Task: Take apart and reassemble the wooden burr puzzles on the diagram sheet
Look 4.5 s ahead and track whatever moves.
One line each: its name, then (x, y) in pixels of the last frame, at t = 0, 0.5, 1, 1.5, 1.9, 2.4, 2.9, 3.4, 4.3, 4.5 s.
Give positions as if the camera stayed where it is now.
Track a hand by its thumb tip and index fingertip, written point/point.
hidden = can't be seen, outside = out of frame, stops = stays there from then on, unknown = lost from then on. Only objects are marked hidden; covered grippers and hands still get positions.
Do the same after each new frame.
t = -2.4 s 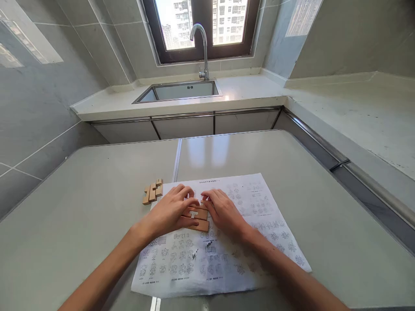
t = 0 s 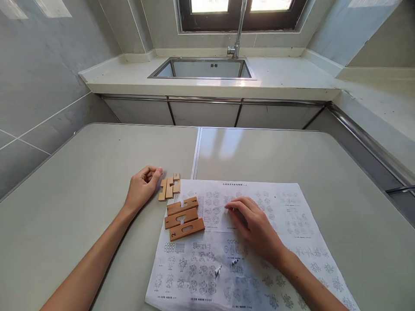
light wooden notched block: (162, 190) (162, 190) (162, 190) (163, 190) (167, 187) (158, 180) (230, 242) (220, 223) (207, 209) (209, 212)
light wooden block with small notch: (169, 187) (169, 187) (169, 187) (169, 188) (171, 185) (164, 180) (242, 246) (228, 224) (218, 206) (218, 206)
light wooden notched block: (176, 183) (176, 183) (176, 183) (176, 184) (177, 182) (170, 176) (250, 243) (234, 222) (232, 209) (233, 209)
left hand: (162, 170)/(161, 177) (162, 170)/(161, 177) (161, 171)/(160, 175) (180, 195)/(178, 173) (182, 192)/(178, 174) (179, 184)/(168, 168) (264, 272)/(254, 225) (242, 240)/(240, 210) (208, 214)/(216, 197) (211, 218)/(219, 203)
right hand: (233, 211)/(224, 210) (232, 211)/(225, 211) (233, 211)/(224, 211) (233, 211)/(225, 210) (233, 212)/(225, 211) (233, 211)/(225, 212) (249, 196)/(244, 195) (247, 197)/(242, 197) (229, 221)/(232, 197) (229, 222)/(235, 198)

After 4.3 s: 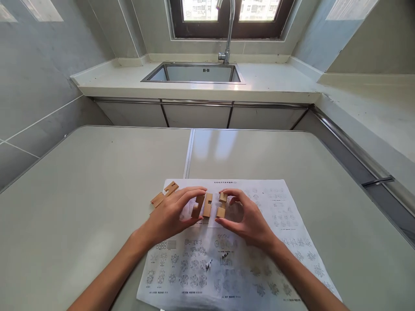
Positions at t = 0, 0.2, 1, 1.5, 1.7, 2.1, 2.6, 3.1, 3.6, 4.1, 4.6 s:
light wooden notched block: (197, 206) (199, 209) (197, 212) (202, 223) (203, 232) (203, 262) (206, 267) (209, 248) (229, 225) (226, 227) (197, 191)
light wooden notched block: (222, 206) (223, 205) (225, 205) (227, 214) (221, 227) (213, 255) (209, 269) (208, 249) (218, 222) (217, 221) (188, 192)
left hand: (199, 212)/(206, 195) (201, 215)/(208, 199) (211, 228)/(203, 198) (211, 260)/(208, 208) (210, 279)/(213, 220) outside/(216, 265) outside/(208, 270) (206, 294)/(220, 253) (216, 219)/(227, 233) (224, 230)/(222, 235) (189, 192)/(199, 199)
right hand: (219, 217)/(222, 195) (218, 218)/(224, 195) (218, 219)/(225, 192) (229, 235)/(220, 197) (222, 254)/(215, 204) (214, 295)/(199, 232) outside/(196, 245) (201, 288)/(201, 226) (211, 236)/(218, 205) (214, 232)/(215, 210) (215, 223)/(209, 205)

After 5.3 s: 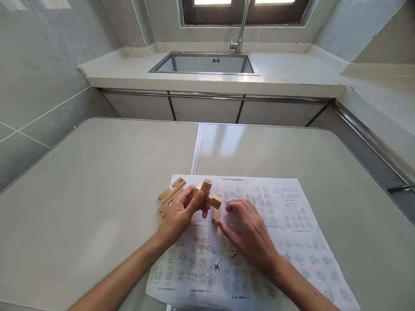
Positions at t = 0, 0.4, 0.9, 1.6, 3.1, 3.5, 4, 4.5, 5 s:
light wooden notched block: (212, 200) (210, 198) (211, 199) (211, 198) (213, 202) (213, 207) (216, 218) (213, 222) (214, 222)
light wooden block with small notch: (217, 212) (216, 211) (219, 200) (217, 199) (230, 210) (234, 207) (232, 209) (225, 215) (222, 218)
light wooden notched block: (204, 191) (202, 188) (203, 189) (204, 190) (207, 192) (208, 194) (215, 203) (214, 208) (215, 208)
left hand: (203, 191)/(207, 202) (199, 187)/(201, 202) (200, 189)/(204, 202) (203, 189)/(206, 203) (207, 191)/(206, 206) (208, 193)/(206, 208) (209, 198)/(216, 199) (213, 200)/(217, 202) (215, 203)/(216, 202)
right hand: (221, 219)/(224, 212) (219, 222)/(213, 212) (227, 214)/(224, 208) (223, 217)/(216, 207) (228, 212)/(225, 207) (235, 208)/(234, 209) (235, 211)/(230, 206) (231, 218)/(228, 212) (230, 221)/(222, 217)

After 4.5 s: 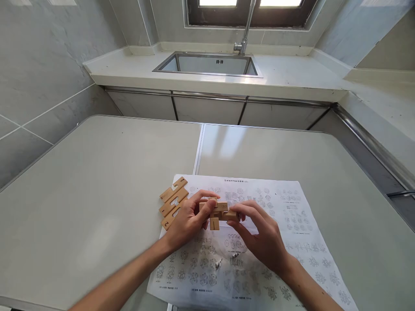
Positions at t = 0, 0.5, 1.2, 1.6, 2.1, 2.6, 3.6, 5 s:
light wooden notched block: (215, 221) (216, 221) (221, 218) (221, 217) (219, 212) (221, 220) (222, 223) (223, 226)
left hand: (216, 200)/(219, 202) (218, 203)/(218, 202) (233, 238)/(224, 199) (233, 234)/(225, 200) (230, 226)/(221, 196) (229, 233)/(224, 200) (231, 239)/(225, 201) (229, 242)/(227, 206)
right hand: (233, 218)/(231, 212) (232, 221)/(224, 216) (232, 225)/(228, 220) (236, 222)/(228, 217) (234, 216)/(230, 210) (235, 218)/(227, 210) (233, 219)/(227, 211) (233, 222)/(225, 213)

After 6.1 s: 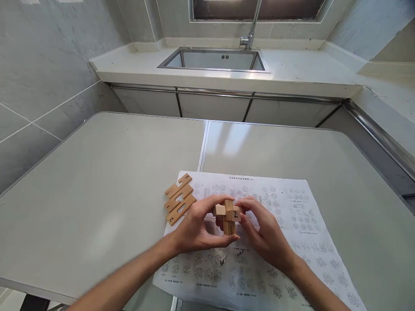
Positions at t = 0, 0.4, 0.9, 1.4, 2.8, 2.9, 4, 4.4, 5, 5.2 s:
light wooden notched block: (229, 221) (231, 216) (255, 186) (271, 182) (299, 192) stops
light wooden block with small notch: (236, 214) (237, 224) (257, 190) (269, 185) (298, 192) stops
light wooden notched block: (222, 212) (224, 217) (252, 183) (270, 180) (299, 191) stops
flat notched wooden slat marked 1: (178, 186) (178, 186) (178, 186) (178, 186) (218, 207) (225, 209) (219, 203) (216, 190) (223, 204) (223, 212)
flat notched wooden slat: (179, 198) (179, 198) (179, 198) (179, 198) (216, 223) (223, 226) (230, 222) stops
flat slotted wooden slat marked 2: (182, 210) (182, 210) (182, 210) hidden (216, 239) (223, 241) (219, 238) (234, 228) (254, 209) (250, 210)
left hand: (239, 240)/(237, 201) (234, 237)/(244, 205) (226, 218)/(229, 188) (216, 198)/(209, 173) (209, 234)/(214, 205) (216, 230)/(220, 204) (213, 195)/(206, 204) (207, 187)/(208, 193) (219, 210)/(222, 215) (222, 217)/(222, 221)
right hand: (241, 213)/(234, 210) (240, 213)/(237, 224) (265, 189)/(260, 196) (280, 179)/(281, 184) (324, 198)/(327, 189) (304, 224)/(301, 212) (220, 243)/(218, 233) (234, 234)/(227, 234) (250, 214)/(241, 202) (245, 216)/(238, 201)

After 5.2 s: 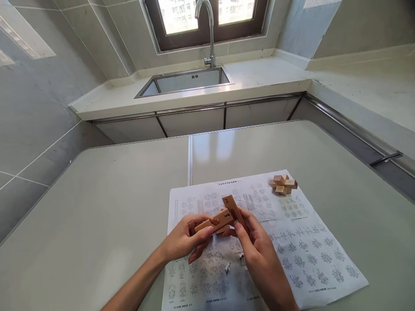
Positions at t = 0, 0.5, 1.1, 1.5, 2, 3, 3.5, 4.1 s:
flat slotted wooden slat marked 2: (236, 215) (232, 216) (228, 218) (227, 218) (226, 215) (227, 217) (217, 226) (215, 228)
left hand: (216, 228)/(218, 231) (215, 228)/(217, 233) (216, 229)/(213, 238) (216, 230)/(212, 239) (216, 229)/(219, 241) (213, 227)/(213, 243) (215, 231)/(216, 246) (213, 231)/(223, 238)
right hand: (237, 221)/(229, 208) (234, 229)/(227, 201) (232, 235)/(226, 207) (228, 237)/(227, 207) (233, 233)/(226, 207) (238, 239)/(227, 209) (226, 249)/(217, 221) (225, 251)/(216, 230)

